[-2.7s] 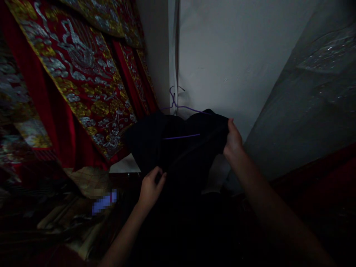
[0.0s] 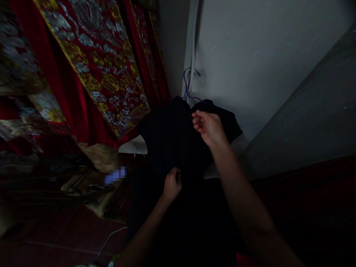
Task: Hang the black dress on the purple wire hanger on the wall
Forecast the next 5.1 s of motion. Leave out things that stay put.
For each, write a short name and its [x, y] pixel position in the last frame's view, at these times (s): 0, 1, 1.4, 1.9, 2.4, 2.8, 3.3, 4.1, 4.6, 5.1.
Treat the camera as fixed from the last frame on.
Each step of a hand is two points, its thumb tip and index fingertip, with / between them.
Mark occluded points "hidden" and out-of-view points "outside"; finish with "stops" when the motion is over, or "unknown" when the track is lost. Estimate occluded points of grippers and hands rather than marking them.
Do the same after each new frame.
black dress: [182, 154] [184, 151] [178, 155] [182, 184] [182, 200] [187, 172] [180, 176] [186, 157] stops
left hand: [179, 176]/[182, 175] [180, 112]/[181, 113] [140, 132]/[141, 134] [169, 149]/[170, 150] [181, 156]/[185, 153] [167, 176]/[169, 174] [150, 150]/[150, 149] [154, 114]/[158, 112] [158, 106]/[161, 105] [158, 109]/[159, 110]
right hand: [194, 110]/[192, 117] [186, 125]/[186, 134] [189, 159]/[188, 169] [188, 167]/[187, 174] [179, 173]/[176, 164] [204, 131]/[197, 121] [205, 132]/[198, 132] [222, 114]/[222, 110] unknown

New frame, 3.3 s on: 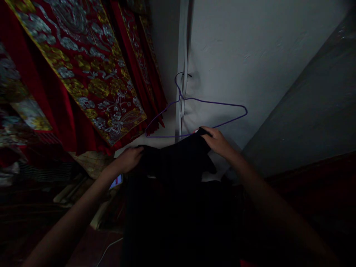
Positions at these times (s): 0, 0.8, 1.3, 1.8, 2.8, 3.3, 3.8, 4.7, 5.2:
black dress: [177, 182] [182, 161] [183, 160] [180, 160] [167, 171] [168, 166] [174, 163] [175, 161] [175, 158]
purple wire hanger: [186, 115] [186, 115] [186, 115] [186, 115] [157, 143] [195, 119] [185, 108] [192, 101] [192, 101]
left hand: [145, 155]/[145, 154] [147, 118]/[152, 115] [152, 109]/[155, 108] [151, 113]/[153, 113] [176, 122]/[186, 132] [149, 142]/[158, 148] [154, 160]/[155, 158] [164, 177]/[170, 175] [162, 172]/[158, 165]
right hand: [201, 134]/[194, 135] [218, 115]/[218, 111] unknown

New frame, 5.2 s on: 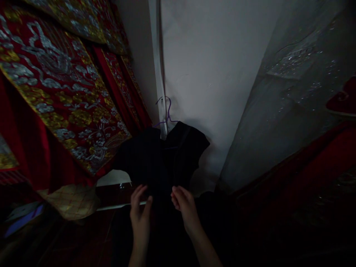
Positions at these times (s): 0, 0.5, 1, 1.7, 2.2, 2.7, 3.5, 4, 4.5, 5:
black dress: [162, 178] [172, 178] [172, 181] [171, 180] [166, 178] [164, 190] [176, 224] [181, 212] [167, 208] [172, 199]
left hand: [152, 197]/[146, 189] [171, 202]/[171, 206] [182, 205]/[183, 210] [170, 152]/[172, 145] [147, 140]/[147, 140] unknown
right hand: [172, 185]/[172, 196] [169, 193]/[167, 204] [174, 152]/[173, 159] [174, 148]/[174, 157] [171, 160]/[173, 168] [171, 196]/[174, 208] [169, 203]/[171, 193] [182, 163]/[188, 164] unknown

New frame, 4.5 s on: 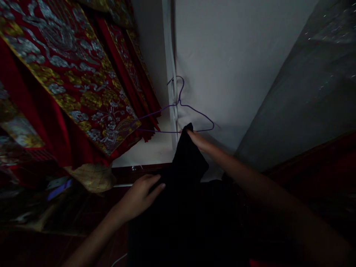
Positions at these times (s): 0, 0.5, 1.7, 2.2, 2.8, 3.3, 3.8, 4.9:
black dress: [178, 189] [183, 181] [193, 169] [190, 168] [200, 164] [159, 196] [176, 161] [180, 160]
purple wire hanger: [178, 117] [178, 117] [178, 117] [178, 117] [196, 85] [147, 166] [172, 109] [176, 113]
left hand: [165, 187]/[167, 187] [145, 157]/[144, 161] [141, 118]/[140, 118] [143, 123]/[142, 120] [155, 121]/[160, 110] [151, 173]/[146, 186] [146, 143]/[149, 136] [182, 177]/[176, 169]

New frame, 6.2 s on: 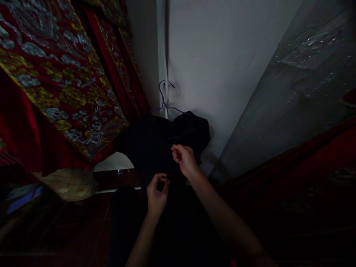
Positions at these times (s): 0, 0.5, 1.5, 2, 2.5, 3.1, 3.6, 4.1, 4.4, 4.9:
black dress: [164, 163] [168, 162] [167, 174] [173, 194] [177, 180] [171, 178] [168, 177] [168, 176] [170, 170] [174, 169]
left hand: [168, 181]/[167, 176] [163, 151]/[160, 140] [130, 163]/[133, 166] [171, 163]/[172, 162] [158, 176]/[159, 177] [134, 141]/[132, 146] unknown
right hand: [173, 150]/[172, 156] [169, 126]/[168, 133] [177, 173]/[177, 181] [169, 170]/[167, 161] [185, 128]/[179, 127] [183, 135]/[185, 141] [184, 135]/[190, 141] [182, 137]/[186, 144] [194, 129]/[192, 125] [208, 111]/[200, 121]

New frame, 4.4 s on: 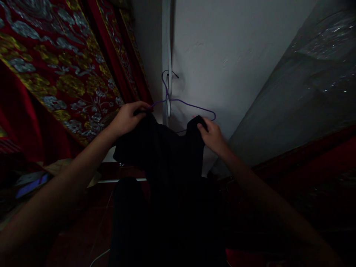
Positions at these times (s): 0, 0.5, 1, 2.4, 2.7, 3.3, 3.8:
black dress: [171, 165] [175, 163] [171, 159] [161, 159] [164, 159] [155, 160] [158, 160]
purple wire hanger: [171, 113] [171, 113] [171, 113] [192, 105] [171, 105] stops
left hand: [146, 114]/[150, 108] [138, 109]/[138, 112] [133, 109]/[135, 110] [127, 136]/[138, 137] [144, 155]/[144, 152] [151, 182]/[149, 178] [157, 187]/[157, 183]
right hand: [197, 124]/[196, 120] [213, 105]/[203, 115] [222, 115]/[201, 122] [194, 133]/[210, 107] [186, 132]/[194, 101] [165, 170]/[161, 182] [170, 172]/[170, 176]

